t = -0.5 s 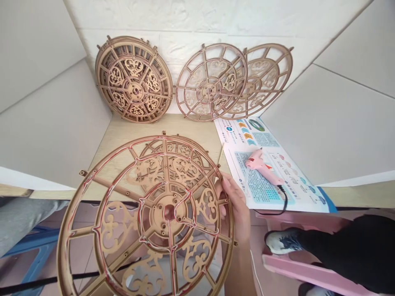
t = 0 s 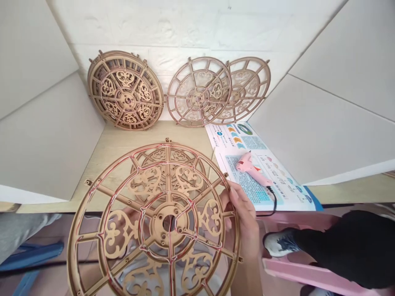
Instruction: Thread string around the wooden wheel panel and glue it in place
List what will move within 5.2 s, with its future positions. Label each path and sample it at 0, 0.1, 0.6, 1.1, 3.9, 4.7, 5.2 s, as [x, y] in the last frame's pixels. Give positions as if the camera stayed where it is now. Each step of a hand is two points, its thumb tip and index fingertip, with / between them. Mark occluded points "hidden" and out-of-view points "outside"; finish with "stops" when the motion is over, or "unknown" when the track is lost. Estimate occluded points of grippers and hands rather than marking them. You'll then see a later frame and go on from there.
wooden wheel panel with scrollwork: [169, 223] [172, 226] [219, 171] [124, 98] [194, 96] stops
right hand: [230, 187]/[221, 183] [233, 187]/[224, 182] [298, 152]/[287, 145] [171, 103]/[169, 101] [215, 113]/[217, 113] [250, 116]/[249, 123] [216, 123]/[217, 145]

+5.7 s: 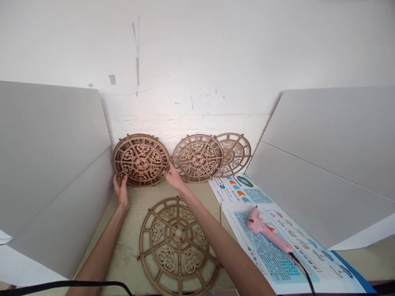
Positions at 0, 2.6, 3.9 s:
wooden wheel panel with scrollwork: [141, 162] [184, 228] [182, 226]
left hand: [125, 174]/[118, 171] [151, 243]/[151, 229] [155, 244]/[154, 238]
right hand: [160, 169]/[166, 159] [230, 269]/[228, 243] [223, 268]/[224, 247]

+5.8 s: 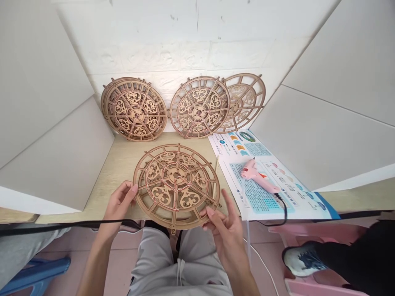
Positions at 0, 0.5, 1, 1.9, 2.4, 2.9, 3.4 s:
wooden wheel panel with scrollwork: [177, 178] [177, 181] [186, 175] [174, 178] stops
right hand: [207, 206]/[221, 190] [224, 224]/[217, 200] [224, 216]/[222, 197] [199, 207]/[215, 195] [197, 209]/[197, 207] stops

